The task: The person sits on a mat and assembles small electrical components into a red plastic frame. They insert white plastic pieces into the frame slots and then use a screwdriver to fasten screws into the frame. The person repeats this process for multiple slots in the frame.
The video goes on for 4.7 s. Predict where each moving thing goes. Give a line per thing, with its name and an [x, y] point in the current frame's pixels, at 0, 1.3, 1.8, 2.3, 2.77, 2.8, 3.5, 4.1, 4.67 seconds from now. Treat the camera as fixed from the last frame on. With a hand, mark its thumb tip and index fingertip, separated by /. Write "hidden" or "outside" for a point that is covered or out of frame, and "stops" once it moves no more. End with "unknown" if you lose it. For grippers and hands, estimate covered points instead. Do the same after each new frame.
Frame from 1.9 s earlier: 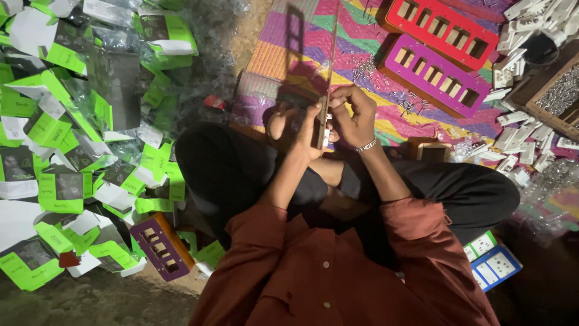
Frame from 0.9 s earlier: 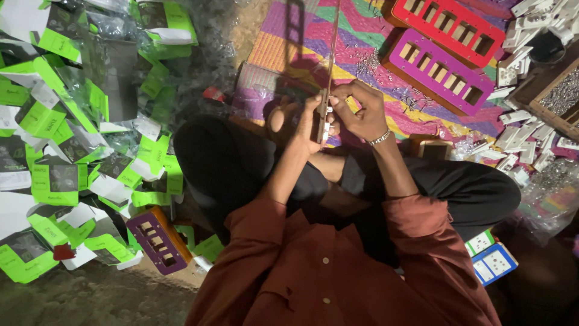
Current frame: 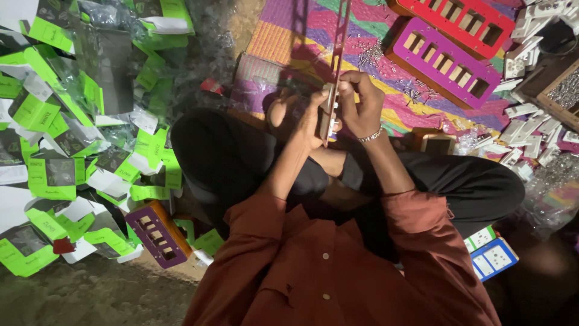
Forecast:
red plastic frame with white sockets: [337, 71] [331, 65] [330, 66] [319, 68] [317, 66] [317, 66] [312, 61] [299, 65] [281, 54]
left hand: [323, 91]/[335, 94] [318, 88]/[332, 93] [318, 88]/[329, 91] [306, 86]/[316, 94] [303, 85]/[314, 92] [303, 85]/[314, 92] [300, 83]/[310, 90] [287, 77]/[299, 85] [273, 62]/[290, 66]
right hand: [344, 82]/[343, 82] [336, 88]/[339, 86] [334, 90]/[337, 86] [326, 95]/[325, 84] [325, 92]/[327, 87] [325, 92]/[327, 87] [322, 89]/[323, 86] [309, 84]/[311, 77] [291, 64]/[291, 59]

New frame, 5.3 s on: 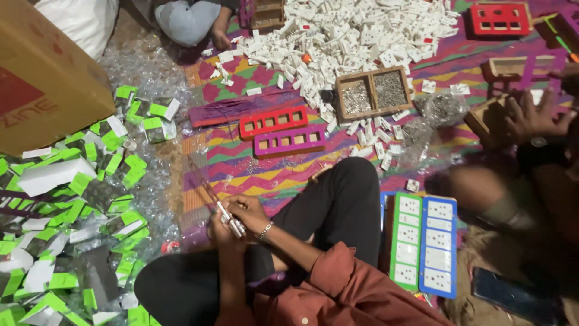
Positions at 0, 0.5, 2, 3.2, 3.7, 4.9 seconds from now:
red plastic frame with white sockets: [216, 201] [234, 204] [225, 199] [259, 189] [269, 183] [258, 178]
left hand: [218, 207]/[230, 199] [236, 217]/[245, 206] [229, 217]/[237, 213] [263, 199]/[265, 198] [267, 189]/[276, 188] [263, 188]/[269, 188]
right hand: [229, 206]/[225, 205] [247, 209]/[244, 210] [267, 271]/[277, 266] [268, 193]/[264, 199] [280, 191]/[279, 195] [281, 183]/[276, 188]

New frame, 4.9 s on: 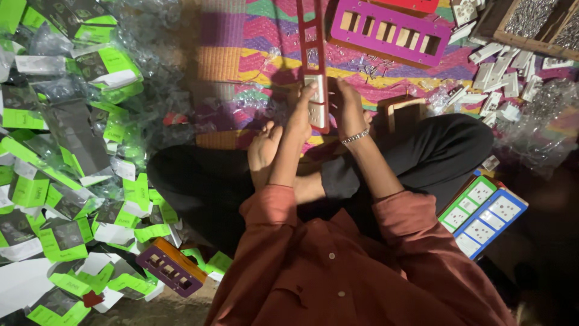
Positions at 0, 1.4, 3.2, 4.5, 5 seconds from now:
red plastic frame with white sockets: [313, 62] [326, 58] [291, 60] [276, 65] [275, 62]
left hand: [317, 82]/[321, 81] [319, 88]/[304, 86] [295, 94]/[277, 88] [286, 97]/[267, 95] [288, 99]/[266, 93]
right hand: [341, 81]/[328, 82] [326, 81]/[328, 84] outside unknown

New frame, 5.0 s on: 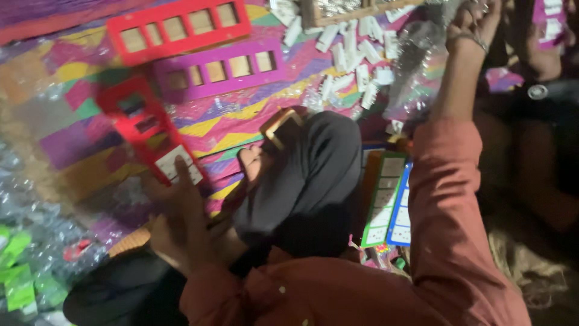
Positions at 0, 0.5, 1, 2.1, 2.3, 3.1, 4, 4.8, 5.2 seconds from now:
red plastic frame with white sockets: [149, 134] [147, 126] [133, 139] [162, 123] [163, 123] [172, 123] [159, 133] [168, 133] [164, 132]
handful of small metal screws: [479, 9] [242, 69] [205, 115] [214, 106] stops
left hand: [182, 160]/[160, 165] [176, 143]/[165, 149] [146, 143]/[144, 145] [177, 134]/[174, 138] [178, 132]/[176, 138] [186, 135]/[178, 138] [165, 139]/[173, 138] [167, 143]/[184, 138] [162, 142]/[179, 138]
right hand: outside [248, 38]/[251, 49] [215, 100]/[208, 96] [234, 86]/[231, 84] [224, 89]/[227, 88] [194, 134]/[196, 132] [192, 99]/[185, 91] [185, 120]/[188, 119] [180, 136]/[179, 135]

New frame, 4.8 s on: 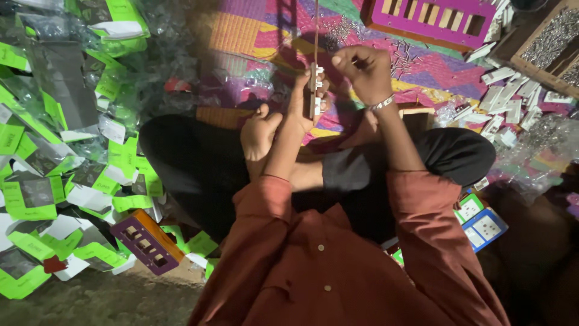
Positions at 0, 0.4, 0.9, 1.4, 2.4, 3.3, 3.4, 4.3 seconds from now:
red plastic frame with white sockets: [316, 56] [314, 53] [300, 52] [308, 55] [310, 52] [290, 42] [292, 43] [285, 40]
left hand: [309, 63]/[322, 70] [306, 60]/[318, 67] [297, 59]/[308, 65] [303, 61]/[314, 62] [305, 60]/[317, 65] [289, 59]/[304, 57] [287, 56]/[303, 54] [277, 59]/[287, 53]
right hand: [336, 57]/[337, 58] [323, 66]/[321, 64] [365, 44]/[372, 18] [339, 61]/[336, 46] [317, 67]/[318, 63] [300, 67]/[301, 60] [299, 62]/[299, 58] [295, 58]/[296, 53]

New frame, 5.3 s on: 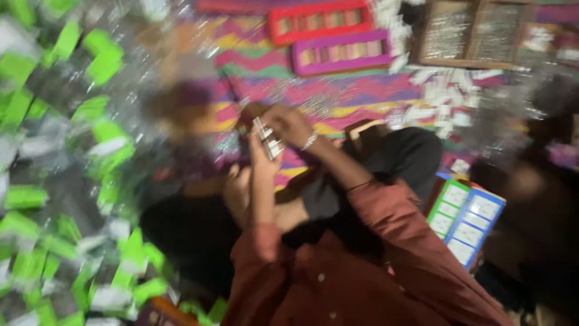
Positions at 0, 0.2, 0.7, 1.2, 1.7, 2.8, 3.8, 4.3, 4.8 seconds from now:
red plastic frame with white sockets: [253, 116] [257, 113] [262, 111] [265, 111] [265, 114] [262, 119] stops
left hand: [253, 125]/[263, 122] [255, 120]/[267, 121] [262, 121]/[273, 116] [266, 120]/[275, 120] [266, 120]/[277, 116] [260, 123]/[268, 120] [259, 121]/[269, 121] [258, 120]/[268, 116] [256, 120]/[269, 116]
right hand: [265, 124]/[261, 118] [268, 126]/[265, 120] [273, 121]/[272, 119] [279, 123]/[278, 119] [277, 122]/[275, 117] [284, 104]/[283, 98] [284, 105]/[283, 98] [273, 114]/[273, 118] [271, 117]/[272, 120]

